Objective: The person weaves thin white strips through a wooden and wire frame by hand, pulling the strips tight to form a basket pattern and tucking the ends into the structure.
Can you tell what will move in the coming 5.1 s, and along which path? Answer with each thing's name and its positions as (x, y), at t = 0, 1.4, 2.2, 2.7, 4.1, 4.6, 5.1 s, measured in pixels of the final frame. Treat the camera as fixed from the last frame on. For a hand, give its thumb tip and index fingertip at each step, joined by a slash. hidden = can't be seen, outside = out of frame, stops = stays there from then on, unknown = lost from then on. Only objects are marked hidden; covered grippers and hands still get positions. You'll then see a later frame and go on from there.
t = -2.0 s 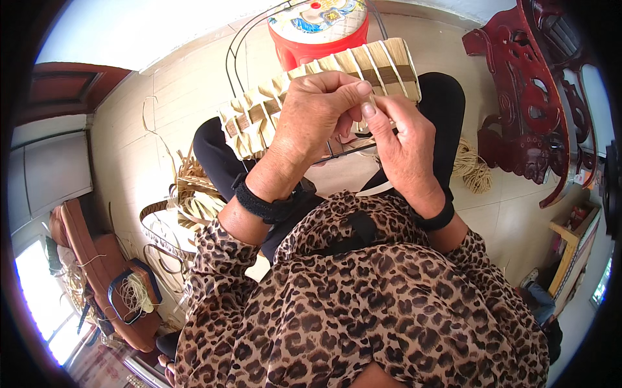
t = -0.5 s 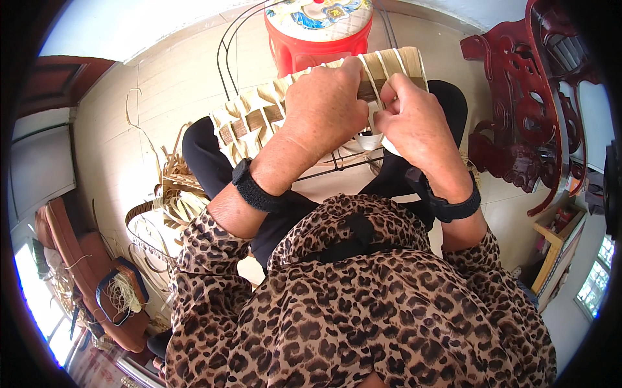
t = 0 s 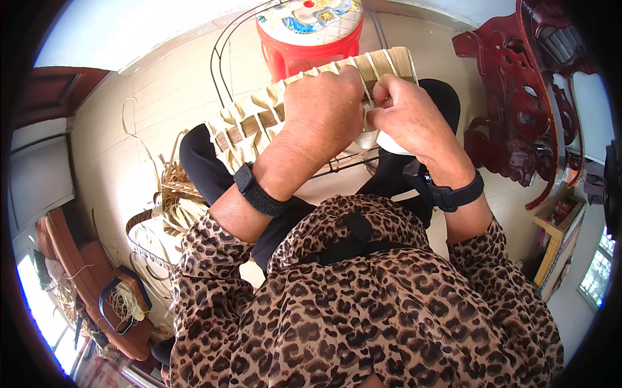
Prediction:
wire basket frame with woven strips: (301, 112) (308, 111) (318, 117) (320, 103) stops
flat white weaving strip: (387, 143) (356, 116) (361, 110) (379, 157) (364, 153) (355, 136) (334, 20)
left hand: (355, 93)/(345, 82) (344, 64)/(340, 66) (345, 48)/(342, 45) (345, 44)/(333, 28) (333, 37)/(322, 45) (333, 26)/(321, 40) (350, 21)/(348, 29)
right hand: (378, 107)/(382, 98) (377, 94)/(383, 84) (373, 65)/(382, 52) (343, 48)/(340, 35) (343, 41)/(347, 42) (332, 39)/(335, 35) outside

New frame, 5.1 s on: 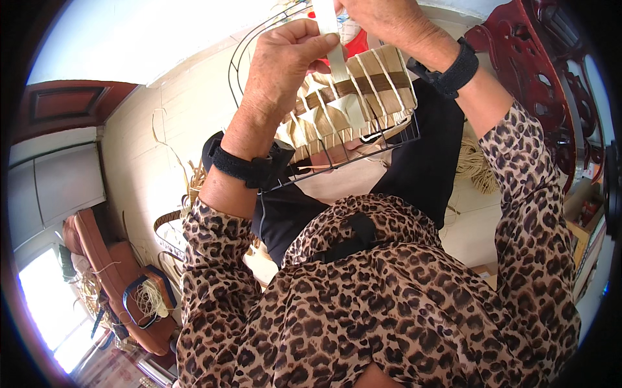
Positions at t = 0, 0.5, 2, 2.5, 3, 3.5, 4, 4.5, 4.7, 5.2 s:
flat white weaving strip: (328, 29) (325, 26) (328, 20) (338, 18) (346, 37) (350, 20) (361, 54) (383, 92) (377, 99) (343, 62)
left hand: (342, 28)/(343, 35) (341, 18)/(343, 23) (343, 22)/(345, 21) (343, 41)/(340, 40) (331, 31)/(340, 28) (343, 19)/(340, 23) (339, 20)/(339, 26) stops
right hand: (339, 2)/outside (348, 18)/(357, 3) (339, 24)/(342, 23) (351, 33)/(351, 23) (370, 38)/(368, 38) (370, 6)/(373, 2) (358, 37)/(368, 44) (388, 83)/(393, 85) (381, 86)/(384, 84) (369, 41)/(365, 40)

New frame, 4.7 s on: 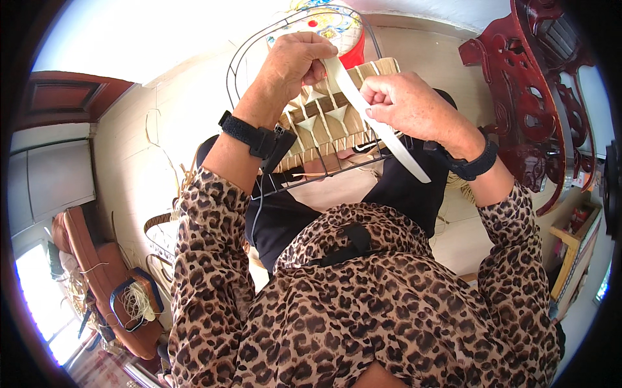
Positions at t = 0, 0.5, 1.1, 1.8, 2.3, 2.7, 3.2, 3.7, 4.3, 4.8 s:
wire basket frame with woven strips: (319, 116) (319, 116) (319, 116) (319, 116) (319, 116) (310, 115) (308, 115) (306, 110) stops
flat white weaving strip: (371, 114) (341, 78) (362, 39) (358, 38) (343, 28) (311, 21) (303, 39) (311, 19) (305, 30) (302, 31)
left hand: (341, 39)/(341, 43) (343, 40)/(341, 42) (335, 38)/(339, 38) (322, 38)/(325, 33) (312, 77)/(284, 54) (359, 145)/(367, 117) (371, 127)/(367, 115) (359, 123)/(362, 105) (366, 128)/(369, 111) (363, 127)/(363, 112)
right hand: (376, 103)/(379, 101) (368, 60)/(364, 58) (418, 29)/(423, 28) (358, 17)/(354, 16) (346, 61)/(349, 57) (344, 82)/(349, 74) (343, 99)/(338, 86) (339, 84)/(345, 69) (343, 94)/(343, 81) (330, 97)/(331, 82)

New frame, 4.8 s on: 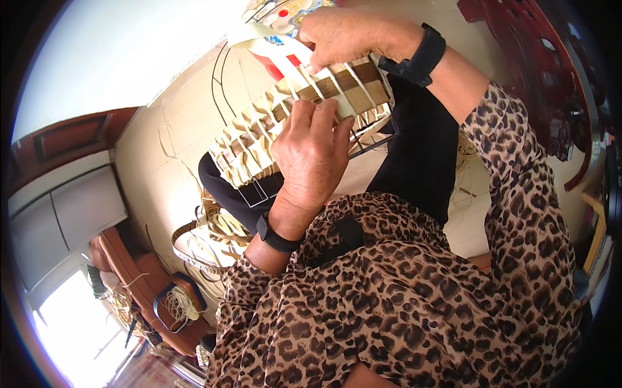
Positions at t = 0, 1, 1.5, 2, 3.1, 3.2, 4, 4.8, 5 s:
flat white weaving strip: (264, 35) (260, 32) (262, 35) (268, 32) (263, 41) (264, 41) (271, 39) (273, 50) (284, 61)
left hand: (349, 112)/(342, 98) (328, 114)/(325, 98) (339, 114)/(328, 100) (335, 114)/(337, 92) (333, 113)/(326, 101) (333, 113)/(326, 101) (335, 114)/(336, 106) (338, 126)/(342, 127) (344, 148)/(346, 157)
right hand: (315, 88)/(315, 72) (298, 84)/(303, 72) (307, 69)/(307, 47) (310, 68)/(307, 55) (296, 79)/(297, 72) (296, 78)/(297, 71) (301, 78)/(306, 72) (302, 83)/(312, 74) (308, 87)/(317, 75)

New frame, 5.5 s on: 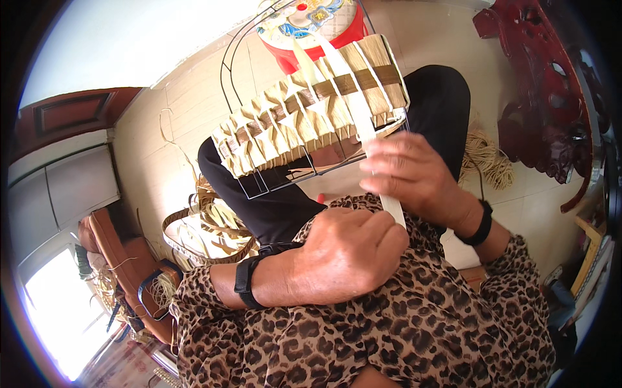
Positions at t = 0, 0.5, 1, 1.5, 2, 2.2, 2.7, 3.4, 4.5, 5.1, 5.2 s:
flat white weaving strip: (363, 121) (393, 155) (396, 151) (378, 123) (373, 129) (365, 130) (374, 148) (448, 143) (403, 46) (412, 138) (409, 154)
left hand: (384, 221)/(381, 232) (318, 56)/(319, 37) (331, 74)/(334, 45) (332, 92)/(332, 45) (340, 77)/(346, 47) (343, 60)/(350, 48) (344, 90)/(372, 72) (365, 112)/(371, 101) (389, 111)/(401, 92) (363, 110)/(379, 90) (350, 86)/(359, 70)
right hand: (388, 175)/(377, 171) (439, 214)/(426, 213) (397, 122)/(415, 127) (387, 132)/(399, 136) (375, 143)/(388, 149) (366, 145)/(377, 149) (392, 168)/(393, 169) (489, 157)/(460, 141) (395, 27)/(383, 31) (426, 131)/(426, 163) (423, 148)/(422, 181)

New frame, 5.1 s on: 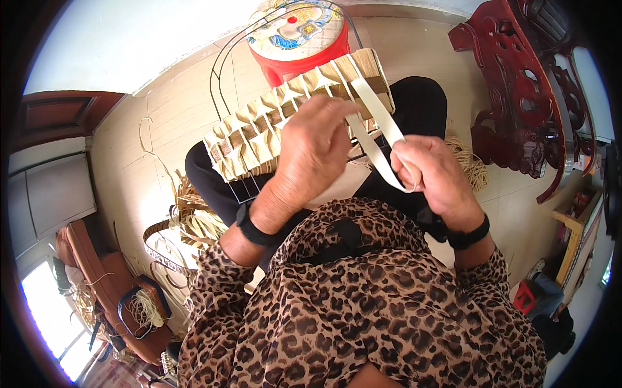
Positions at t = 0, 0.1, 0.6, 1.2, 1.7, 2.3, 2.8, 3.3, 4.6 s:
flat white weaving strip: (391, 141) (389, 156) (382, 167) (384, 173) (380, 174) (373, 171) (368, 175) (356, 155) (334, 37)
left hand: (345, 117)/(360, 98) (333, 96)/(342, 80) (355, 124)/(370, 106) (357, 125)/(370, 108) (362, 125)/(372, 101) (329, 91)/(347, 73) (335, 63)/(338, 57) (328, 40)/(324, 38) (347, 115)/(364, 100)
right hand: (404, 133)/(405, 163) (401, 149)/(401, 180) (393, 158)/(385, 190) (384, 124)/(381, 150) (379, 117)/(381, 145) (367, 116)/(366, 135) (371, 108)/(373, 128) (376, 110)/(391, 126) (336, 60)/(343, 61)

